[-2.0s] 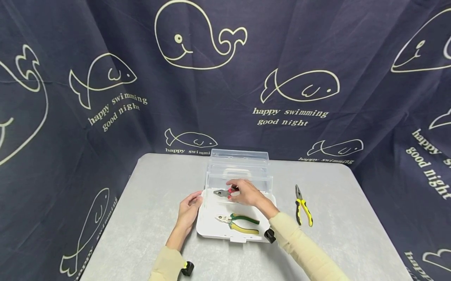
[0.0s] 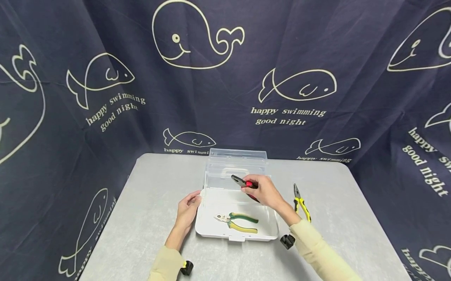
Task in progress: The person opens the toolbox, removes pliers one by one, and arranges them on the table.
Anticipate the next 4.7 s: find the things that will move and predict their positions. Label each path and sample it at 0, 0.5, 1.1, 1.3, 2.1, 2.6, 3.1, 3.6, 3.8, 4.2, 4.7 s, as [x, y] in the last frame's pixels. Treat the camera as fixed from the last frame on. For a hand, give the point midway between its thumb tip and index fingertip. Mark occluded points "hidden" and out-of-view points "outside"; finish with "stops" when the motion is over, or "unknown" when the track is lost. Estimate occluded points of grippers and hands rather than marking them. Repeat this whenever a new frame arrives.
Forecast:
red and black pliers: [249, 184] [259, 182] [271, 179] [275, 178] [287, 180] [294, 184] [302, 191] [307, 195] [311, 196] [316, 197] [321, 198]
right hand: [246, 189] [258, 182] [271, 177] [275, 175] [290, 176] [298, 181] [306, 187] [311, 190] [315, 192] [321, 192] [324, 194]

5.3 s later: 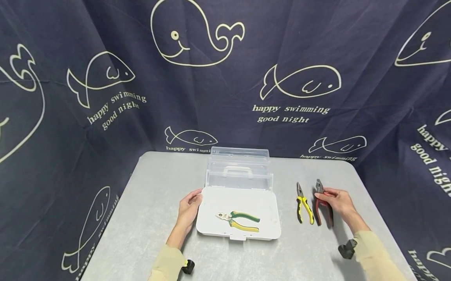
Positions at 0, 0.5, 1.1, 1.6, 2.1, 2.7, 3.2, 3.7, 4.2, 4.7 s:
red and black pliers: [321, 198] [319, 199] [317, 200] [318, 201] [317, 204] [313, 204] stops
right hand: [325, 193] [324, 194] [323, 195] [325, 197] [326, 194] [321, 192] [314, 189] [304, 188] [297, 187] [289, 188]

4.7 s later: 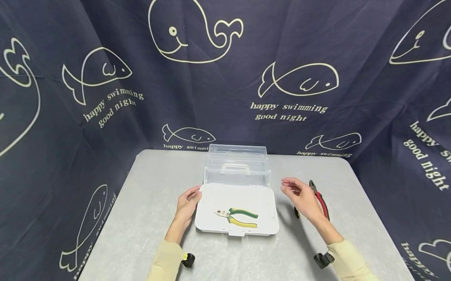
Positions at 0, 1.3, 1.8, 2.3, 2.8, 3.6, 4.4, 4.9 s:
right hand: [287, 185] [265, 195] [256, 201] [247, 208] [242, 212] [239, 216] [236, 218] [235, 220]

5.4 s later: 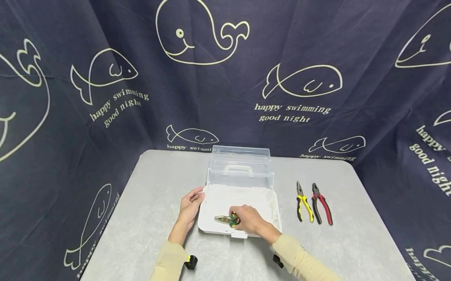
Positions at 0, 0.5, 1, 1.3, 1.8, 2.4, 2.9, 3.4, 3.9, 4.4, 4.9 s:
green and yellow pliers: [233, 220] [234, 219] [236, 217] [238, 214] [243, 211] [253, 204] [261, 202] [271, 197] [281, 192] [291, 191] [301, 189]
right hand: [237, 224] [236, 224] [237, 222] [239, 219] [243, 214] [251, 208] [259, 205] [270, 197] [283, 192] [294, 190] [304, 188]

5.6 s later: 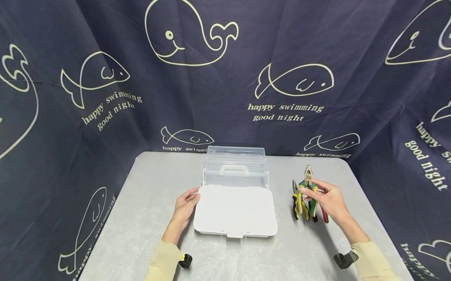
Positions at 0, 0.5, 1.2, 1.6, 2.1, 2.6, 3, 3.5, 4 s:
green and yellow pliers: [308, 187] [319, 188] [328, 189] [333, 192] [337, 196] [336, 199] [334, 198] [332, 198] hidden
right hand: [312, 185] [322, 185] [330, 187] [335, 189] [340, 193] [339, 198] stops

